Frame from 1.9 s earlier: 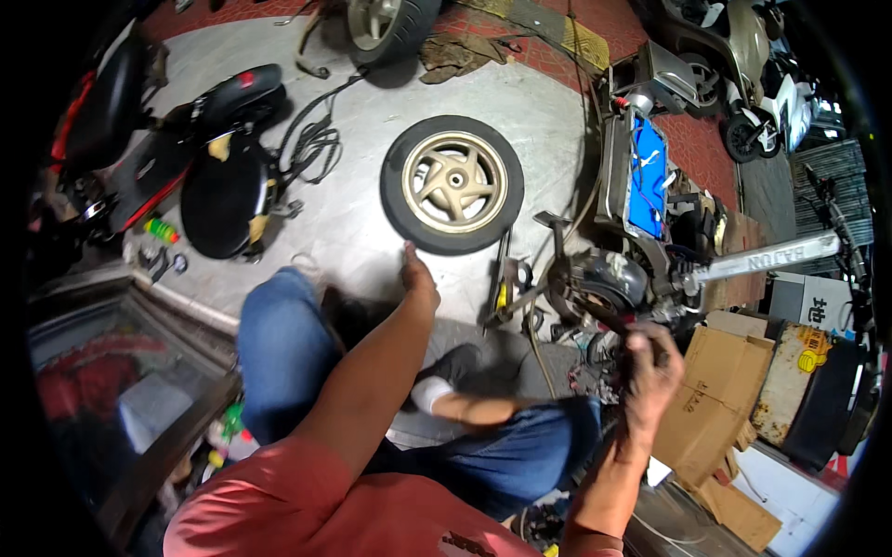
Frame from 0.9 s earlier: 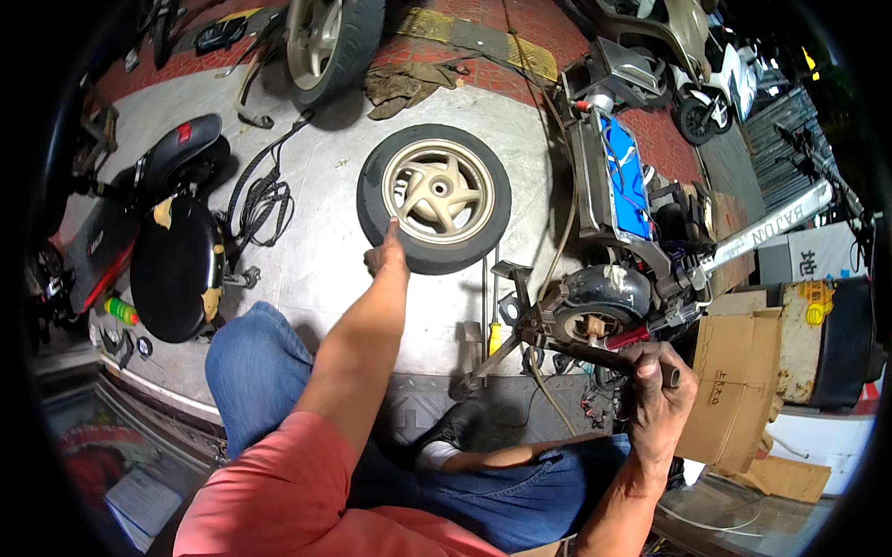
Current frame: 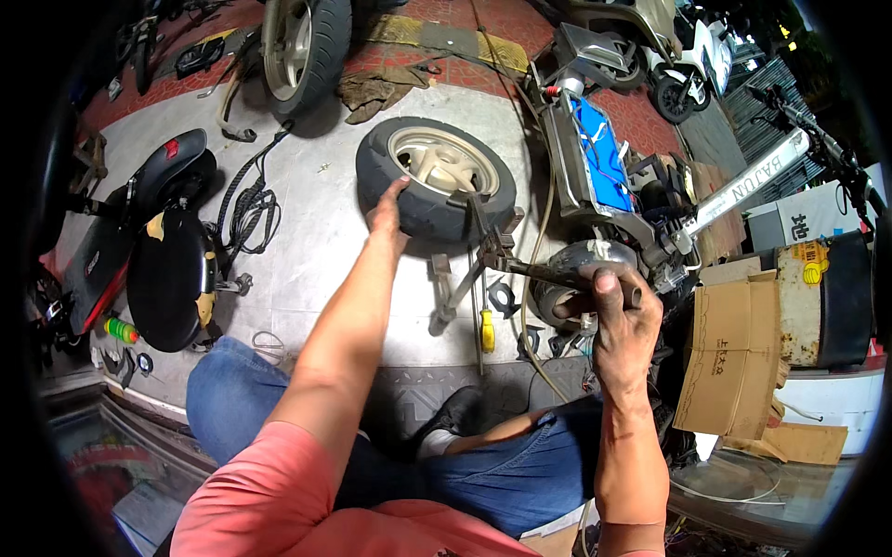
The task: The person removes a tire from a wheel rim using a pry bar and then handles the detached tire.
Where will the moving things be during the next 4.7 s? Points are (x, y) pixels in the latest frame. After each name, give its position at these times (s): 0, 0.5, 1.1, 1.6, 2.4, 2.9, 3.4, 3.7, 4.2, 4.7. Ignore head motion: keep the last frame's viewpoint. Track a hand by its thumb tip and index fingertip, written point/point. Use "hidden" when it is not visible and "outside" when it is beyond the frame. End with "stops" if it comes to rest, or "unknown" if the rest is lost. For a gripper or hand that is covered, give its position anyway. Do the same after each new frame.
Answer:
scooter wheel with black tire and beige rim: (436, 178) (430, 196) (427, 195) (418, 197) (416, 183) (418, 185) (432, 179) (436, 185) stops
metal tire bead breaker lever tool: (505, 262) (487, 267) (476, 275) (454, 233) (457, 255) (466, 249) (489, 252) (489, 248) (490, 252) (484, 264)
left hand: (403, 181)/(403, 193) (404, 213)/(404, 224) (385, 215)/(395, 223) (383, 223)/(392, 233) (370, 202)/(399, 204) (357, 212)/(391, 211) (393, 218)/(414, 205) (396, 231)/(413, 218) (400, 230)/(418, 219) (403, 237)/(418, 222)
right hand: (600, 271)/(584, 278) (543, 365)/(541, 352) (459, 414)/(474, 383) (443, 240)/(436, 243) (455, 268)/(445, 286) (465, 260)/(451, 281) (488, 264)/(474, 283) (490, 261)/(474, 280) (493, 266)/(475, 284) (483, 279)/(474, 305)

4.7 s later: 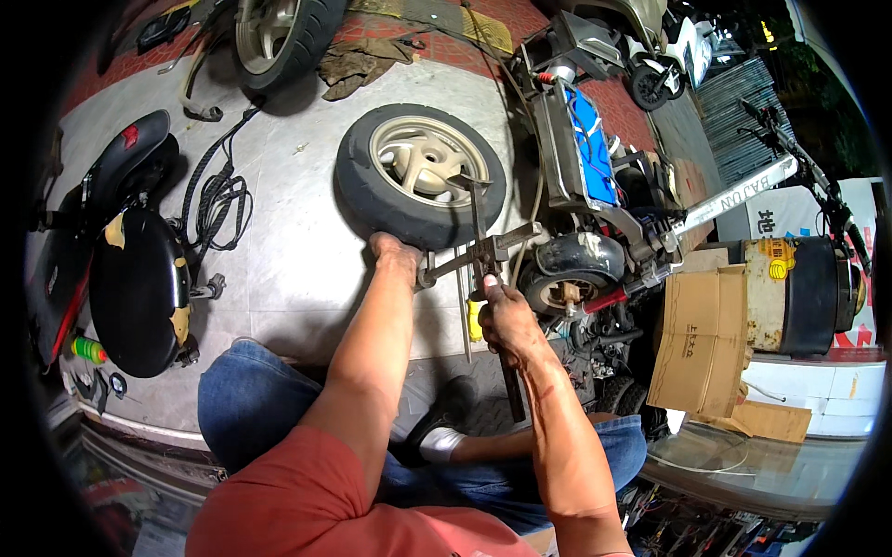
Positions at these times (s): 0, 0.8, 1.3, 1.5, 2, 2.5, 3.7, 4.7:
metal tire bead breaker lever tool: (488, 260) (464, 276) (462, 271) (452, 266) (440, 277) (435, 266) (423, 287) (424, 276)
left hand: (385, 224)/(400, 207) (386, 225)/(400, 210) (381, 222)/(398, 204) (376, 219)/(392, 201) (369, 215)/(387, 198) (458, 163)/(431, 161) (467, 208)/(433, 189) (461, 197)/(427, 184)
right hand: (489, 277)/(476, 302) (458, 286)/(455, 318) (459, 282)/(466, 317) (447, 282)/(449, 309) (430, 307)/(445, 305) (428, 301)/(443, 291) (421, 344)/(430, 337) (430, 337)/(434, 348)

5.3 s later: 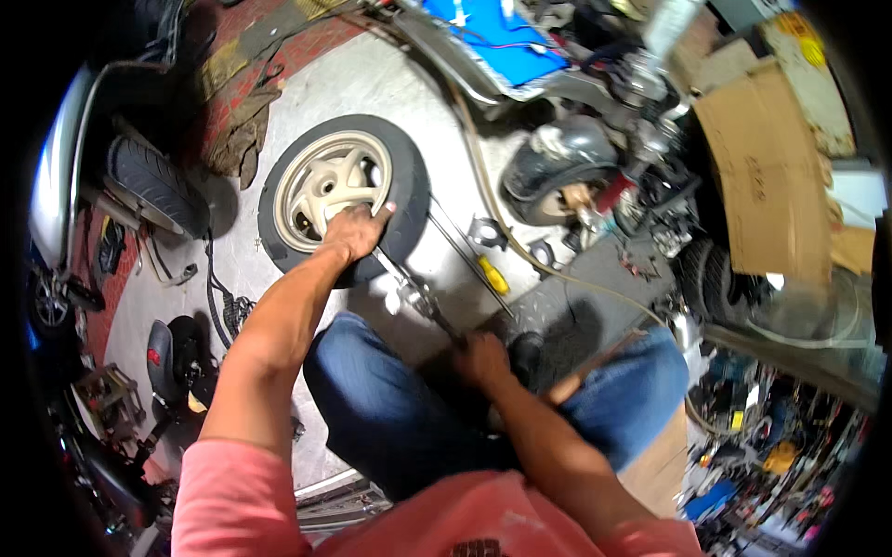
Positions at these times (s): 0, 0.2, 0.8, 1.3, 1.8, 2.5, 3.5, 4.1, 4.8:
metal tire bead breaker lever tool: (417, 295) (408, 285) (404, 309) (404, 305) (402, 321) (393, 313) (411, 294) (418, 288) (457, 265)
left hand: (391, 201)/(367, 214) (377, 196)/(356, 200) (374, 213)/(357, 221) (376, 202)/(356, 229) (375, 208)/(355, 232) (375, 205)/(352, 223) (279, 284)/(289, 283) (308, 260)/(312, 255) (326, 247)/(334, 244)
right hand: (449, 346)/(463, 340) (435, 327)/(459, 327) (435, 356)/(452, 357) (438, 360)/(455, 366) (441, 371)/(456, 376) (437, 360)/(445, 356) (436, 336)/(447, 341) (442, 342)/(452, 339) (499, 272)/(486, 269)

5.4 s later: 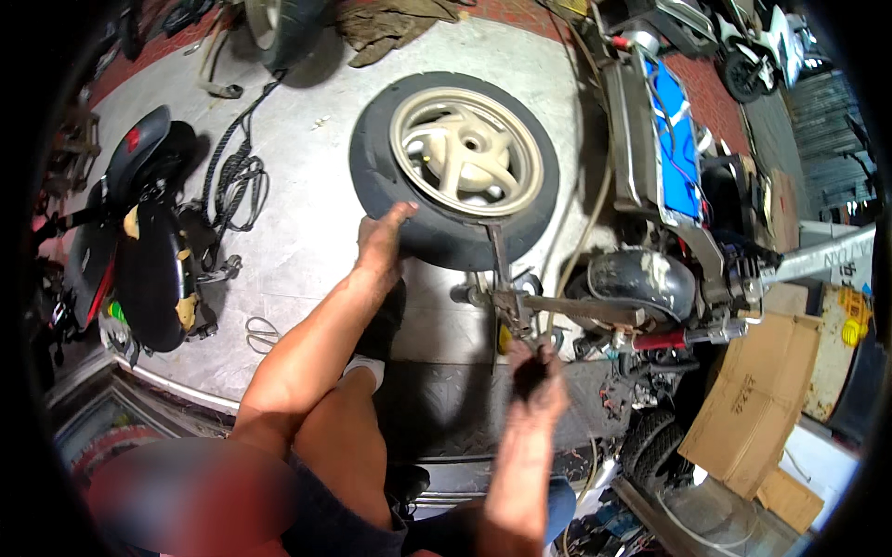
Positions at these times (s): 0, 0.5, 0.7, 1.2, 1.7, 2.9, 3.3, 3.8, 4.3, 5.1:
scooter wheel with black tire and beige rim: (454, 167) (414, 150) (402, 112) (416, 188) (413, 207) (424, 230) (441, 234) (450, 233) (452, 245) (453, 249)
metal tire bead breaker lever tool: (514, 309) (600, 367) (616, 379) (569, 347) (553, 390) (548, 378) (550, 378) (529, 393) (518, 402) (515, 398)
left hand: (410, 204)/(411, 209) (362, 152)/(356, 146) (386, 157)/(343, 81) (431, 285)/(454, 198) (428, 315)/(446, 232) (441, 337)/(459, 274) (424, 340)/(451, 284) (436, 341)/(465, 280) (440, 350)/(469, 293) (435, 354)/(464, 297)
right hand: (557, 346)/(547, 339) (665, 431)/(653, 422) (666, 447)/(657, 436) (640, 427)/(618, 421) (588, 417)/(583, 419) (621, 416)/(595, 415) (599, 421)/(588, 436) (561, 432)/(553, 440) (547, 443)/(534, 444) (549, 437)/(533, 418)

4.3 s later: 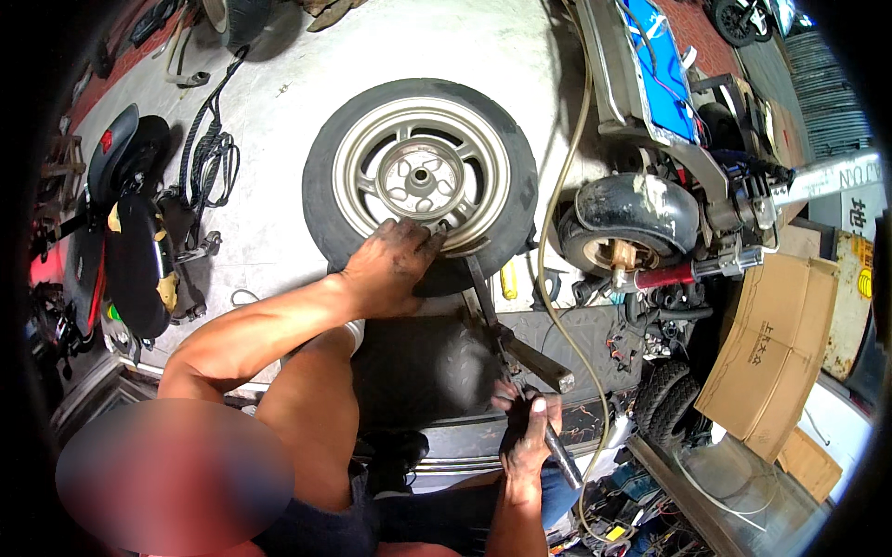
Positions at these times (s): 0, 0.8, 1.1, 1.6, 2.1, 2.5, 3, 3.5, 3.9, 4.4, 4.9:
scooter wheel with black tire and beige rim: (420, 184) (420, 187) (420, 189) (420, 192) (421, 194) (416, 194) (434, 199) (429, 194) (416, 194) (426, 190) (415, 192)
metal tire bead breaker lever tool: (507, 351) (505, 347) (508, 344) (497, 349) (471, 329) (481, 346) (448, 328) (469, 336) (469, 347) (468, 332) (440, 337)
left hand: (416, 299)/(441, 232) (411, 303)/(436, 237) (415, 305)/(437, 238) (413, 308)/(428, 239) (484, 260)/(434, 206) (480, 251)/(436, 208) (470, 253)/(440, 226) (496, 228)/(435, 213) (466, 217)/(416, 210) (476, 211)/(426, 208) (460, 219)/(413, 224)
right hand: (543, 397)/(530, 399) (546, 390)/(528, 370) (543, 405)/(499, 407) (515, 403)/(523, 405) (482, 368)/(490, 363) (508, 423)/(519, 413) (471, 381)/(483, 370) (499, 408)/(508, 405) (494, 417)/(502, 416) (492, 400)/(499, 399) (474, 398)/(484, 396)

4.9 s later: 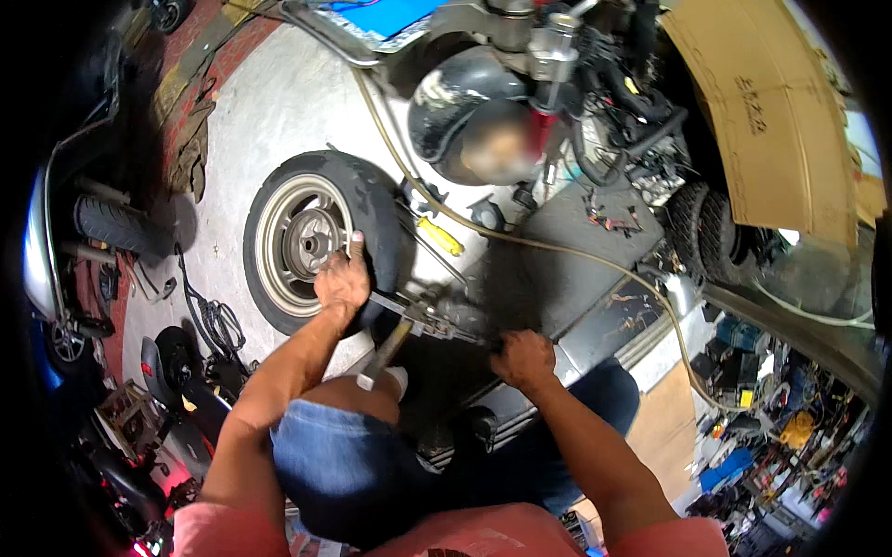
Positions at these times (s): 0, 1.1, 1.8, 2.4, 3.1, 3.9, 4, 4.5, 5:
metal tire bead breaker lever tool: (428, 323) (437, 315) (426, 306) (422, 299) (432, 304) stops
right hand: (489, 354)/(504, 346) (497, 353)/(508, 342) (485, 344)/(499, 338) (476, 332)/(484, 325) (481, 331)/(488, 322) (476, 335)/(497, 327) (476, 334)/(494, 328) stops

